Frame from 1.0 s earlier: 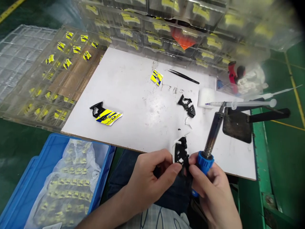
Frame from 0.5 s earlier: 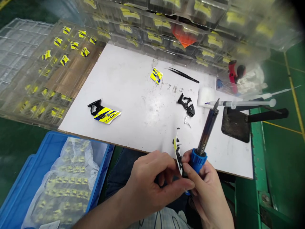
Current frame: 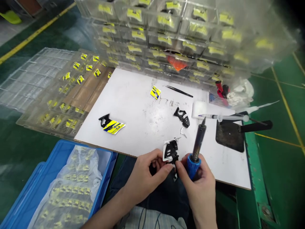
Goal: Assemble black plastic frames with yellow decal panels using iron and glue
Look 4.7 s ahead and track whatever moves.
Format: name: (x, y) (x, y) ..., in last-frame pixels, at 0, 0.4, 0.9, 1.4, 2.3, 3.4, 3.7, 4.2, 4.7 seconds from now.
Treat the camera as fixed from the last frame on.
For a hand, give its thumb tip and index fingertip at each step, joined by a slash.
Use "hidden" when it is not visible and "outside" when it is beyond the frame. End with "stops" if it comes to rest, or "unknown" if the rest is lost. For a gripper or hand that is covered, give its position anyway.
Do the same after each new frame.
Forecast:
blue-handled soldering iron: (194, 160) (212, 156) (212, 152) (257, 167) (232, 145) stops
black frame with yellow panel attached: (172, 155) (167, 147) (145, 129) (151, 128) (164, 142) (166, 144) stops
glue syringe: (225, 118) (225, 118) (225, 118) (225, 118) (212, 113) (215, 109) (208, 121) (206, 124) (205, 123)
left hand: (170, 163)/(167, 168) (166, 148)/(159, 155) (143, 133)/(140, 136) (152, 127)/(145, 128) (167, 137)/(162, 132) (166, 140)/(165, 131) stops
right hand: (177, 160)/(183, 164) (194, 156)/(191, 155) (198, 151)/(193, 153) (231, 173)/(227, 172) (205, 114)/(206, 112) (212, 114)/(217, 116) (260, 114)/(214, 134) (251, 118)/(213, 137) (247, 117)/(212, 137)

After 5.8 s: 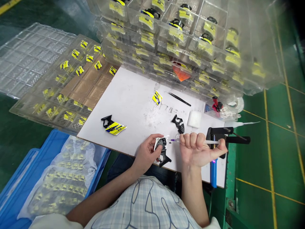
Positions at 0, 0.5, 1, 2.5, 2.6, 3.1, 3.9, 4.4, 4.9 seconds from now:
black frame with yellow panel attached: (162, 151) (162, 151) (163, 151) (166, 164) (166, 164) (165, 168) (166, 167) (165, 167) (165, 165)
glue syringe: (198, 141) (199, 142) (200, 142) (210, 123) stops
left hand: (163, 146)/(163, 138) (163, 146)/(163, 138) (164, 146)/(163, 137) (165, 161)/(169, 148) (165, 161)/(169, 149) (169, 159)/(170, 148) (165, 162)/(171, 151) (163, 164)/(172, 154) (162, 164)/(170, 153)
right hand: (232, 141)/(201, 151) (233, 142)/(202, 152) (238, 143)/(204, 152) (182, 151)/(182, 150) (179, 151)/(180, 148) (181, 152)/(184, 149) (177, 153)/(181, 153) (175, 153)/(183, 154) (175, 154)/(180, 161)

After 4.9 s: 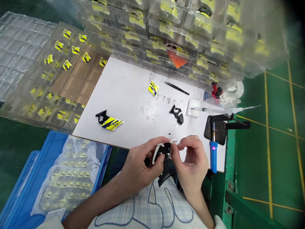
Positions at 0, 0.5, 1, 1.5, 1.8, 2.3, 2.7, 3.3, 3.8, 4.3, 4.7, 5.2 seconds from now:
black frame with yellow panel attached: (164, 156) (161, 161) (161, 158) (166, 161) (165, 163) (163, 155) (165, 156) (166, 157) (164, 158) (162, 155) (120, 124) (125, 107)
left hand: (162, 155)/(169, 144) (166, 152)/(171, 143) (167, 153)/(164, 159) (169, 160)/(161, 180) (173, 152)/(175, 159) (166, 151)/(164, 143) (167, 151)/(168, 144) (167, 152)/(173, 146) (167, 152)/(173, 146) (165, 149)/(169, 141) (127, 121)/(122, 119) (121, 109)/(129, 108)
right hand: (175, 145)/(180, 151) (181, 145)/(180, 146) (175, 148)/(176, 146) (177, 149)/(177, 151) (175, 150)/(176, 148) (176, 148)/(177, 149) (174, 147)/(175, 149) (172, 148)/(174, 148) (172, 150)/(172, 149) (179, 146)/(172, 144) (184, 140)/(177, 141) (179, 138)/(171, 142)

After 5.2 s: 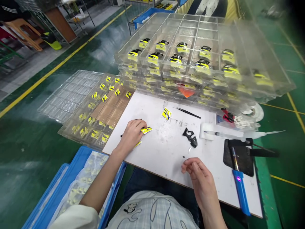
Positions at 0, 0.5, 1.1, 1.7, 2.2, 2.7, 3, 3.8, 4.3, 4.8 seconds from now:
yellow decal panel with white back: (167, 114) (167, 114) (165, 144) (173, 156) (179, 157) (182, 158) (186, 162) (186, 169) (190, 176) (193, 180)
black plastic frame: (190, 137) (190, 137) (190, 136) (192, 165) (178, 166) (182, 165) (184, 167) (180, 171) (184, 176) (196, 181)
left hand: (141, 131)/(148, 130) (163, 119)/(168, 113) (164, 139)/(169, 140) (169, 147)/(176, 151) (177, 159)/(183, 151) (183, 163)/(184, 154) (184, 164)/(186, 162) (180, 167)/(186, 172) (182, 173)/(191, 177) (183, 176)/(192, 182)
right hand: (193, 161)/(185, 164) (198, 158)/(195, 158) (192, 142)/(196, 137) (202, 163)/(200, 161) (185, 159)/(185, 156) (187, 162)/(190, 159) (189, 165)/(192, 163) (191, 171)/(194, 170) (194, 181)/(199, 178) (195, 184)/(200, 183)

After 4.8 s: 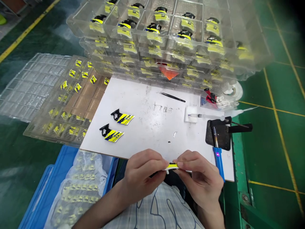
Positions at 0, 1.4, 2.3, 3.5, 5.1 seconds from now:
blue-handled soldering iron: (217, 149) (231, 166) (197, 159) (201, 165) (192, 142)
yellow decal panel with white back: (172, 167) (157, 145) stops
black plastic frame: (169, 172) (161, 153) (161, 154) (161, 153) (165, 145)
left hand: (162, 164)/(170, 170) (161, 146)/(156, 143) (160, 146)/(157, 145) (159, 146)/(157, 145) (161, 143)/(153, 144)
right hand: (175, 169)/(178, 169) (224, 172)/(220, 171) (198, 165)/(198, 159) (202, 170)/(201, 164) (180, 150)/(180, 147)

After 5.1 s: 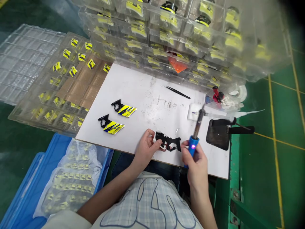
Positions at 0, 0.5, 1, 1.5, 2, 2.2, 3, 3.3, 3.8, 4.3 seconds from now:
blue-handled soldering iron: (194, 139) (188, 131) (202, 157) (203, 147) (191, 133) (189, 134) (198, 173) (192, 173) (197, 179) (193, 177)
yellow decal panel with white back: (158, 141) (159, 140) (155, 137) (158, 141) (173, 163) (174, 158) (171, 181) (166, 181) (160, 161) (160, 164)
black plastic frame: (168, 141) (169, 141) (163, 136) (168, 139) (172, 151) (170, 146) (172, 167) (168, 167) (162, 150) (165, 153)
left hand: (165, 139)/(155, 139) (169, 145)/(163, 139) (162, 142)/(160, 133) (166, 146)/(165, 137) (168, 149)/(167, 151) (170, 154)/(166, 150) (174, 181)/(170, 173) (169, 177)/(172, 173) (160, 159)/(161, 158) (160, 160)/(164, 164)
right hand: (182, 147)/(182, 144) (177, 137)/(177, 137) (199, 161)/(201, 166) (195, 153)/(194, 157) (176, 136)/(181, 139) (174, 137)/(177, 140) (178, 173)/(184, 175) (174, 173)/(179, 176) (195, 184)/(194, 177) (194, 182)/(193, 171)

